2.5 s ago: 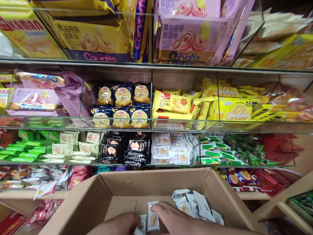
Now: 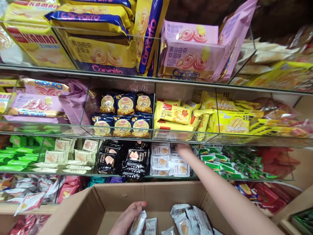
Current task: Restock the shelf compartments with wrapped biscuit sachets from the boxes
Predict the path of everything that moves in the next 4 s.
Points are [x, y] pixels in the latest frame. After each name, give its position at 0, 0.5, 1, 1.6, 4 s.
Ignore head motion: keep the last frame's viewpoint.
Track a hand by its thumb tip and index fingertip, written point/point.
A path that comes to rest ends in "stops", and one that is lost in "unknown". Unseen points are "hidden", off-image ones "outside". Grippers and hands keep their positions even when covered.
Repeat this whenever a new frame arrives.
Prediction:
bunch of white biscuit sachets: [138, 223] [145, 222] [147, 218] outside hidden
left hand: [143, 203]/[145, 203] [148, 218]/[148, 210] [144, 210]/[147, 202] [156, 233]/[151, 215] outside

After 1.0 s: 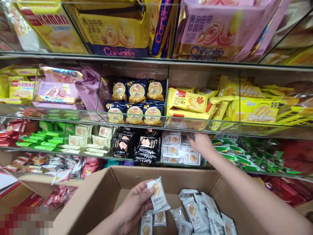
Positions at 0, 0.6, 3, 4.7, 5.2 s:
bunch of white biscuit sachets: [158, 195] [161, 218] hidden hidden hidden
left hand: [156, 188]/[158, 183] [167, 208]/[161, 194] [156, 222]/[152, 216] [169, 213]/[166, 211] outside
right hand: [189, 136]/[189, 136] [164, 205]/[161, 193] [185, 176]/[180, 168] [208, 155]/[208, 153] [201, 137]/[199, 137]

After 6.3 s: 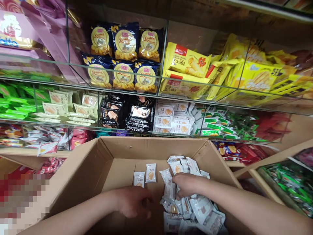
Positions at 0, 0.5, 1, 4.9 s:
white biscuit sachet: [170, 189] [165, 186] [160, 167] hidden
left hand: [151, 217]/[156, 205] [161, 195]/[162, 180] [158, 172]/[162, 175] unknown
right hand: [179, 201]/[176, 189] [163, 178]/[166, 175] [165, 176]/[163, 165] [176, 115]/[175, 117]

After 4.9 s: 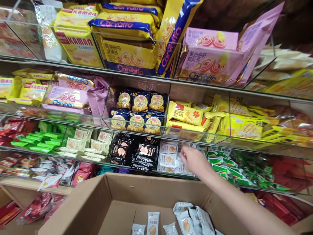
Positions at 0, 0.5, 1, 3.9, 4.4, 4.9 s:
white biscuit sachet: hidden hidden hidden hidden [163, 214] [156, 208]
white biscuit sachet: hidden hidden hidden outside [168, 231] [168, 231]

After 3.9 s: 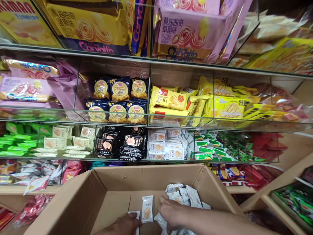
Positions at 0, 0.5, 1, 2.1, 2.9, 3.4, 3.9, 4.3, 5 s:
white biscuit sachet: hidden [153, 200] [144, 197] hidden hidden hidden hidden hidden hidden
white biscuit sachet: [161, 222] [156, 214] [156, 214] [156, 214] [156, 214] [156, 214] [156, 215] [157, 215] [140, 205]
left hand: outside/[145, 226] [149, 201]/[152, 201] [147, 201]/[151, 191] [147, 205]/[146, 207] unknown
right hand: outside/[164, 216] [154, 188]/[155, 185] [151, 192]/[152, 179] [179, 137]/[178, 137] [171, 138]/[174, 133] [172, 143]/[171, 138] [163, 224]/[157, 212] [168, 232]/[154, 208] [152, 199]/[155, 195]

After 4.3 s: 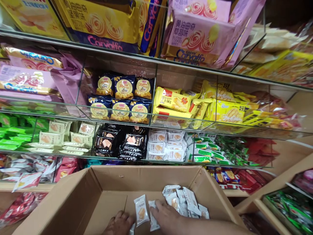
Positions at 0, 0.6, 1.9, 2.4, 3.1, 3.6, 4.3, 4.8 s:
white biscuit sachet: [141, 210] [141, 210] [141, 210] [141, 210] [141, 210] [141, 210] [141, 210] [130, 223]
white biscuit sachet: [154, 216] [139, 206] hidden hidden hidden hidden hidden hidden
left hand: outside/[135, 222] [140, 196]/[145, 198] outside/[150, 233] outside outside outside outside outside/[139, 232]
right hand: [164, 234]/[150, 209] [150, 200]/[153, 196] [190, 141]/[189, 142] [188, 140]/[186, 142] [181, 137]/[180, 139] [162, 201]/[164, 197] [177, 214]/[169, 209] [179, 214]/[173, 208]

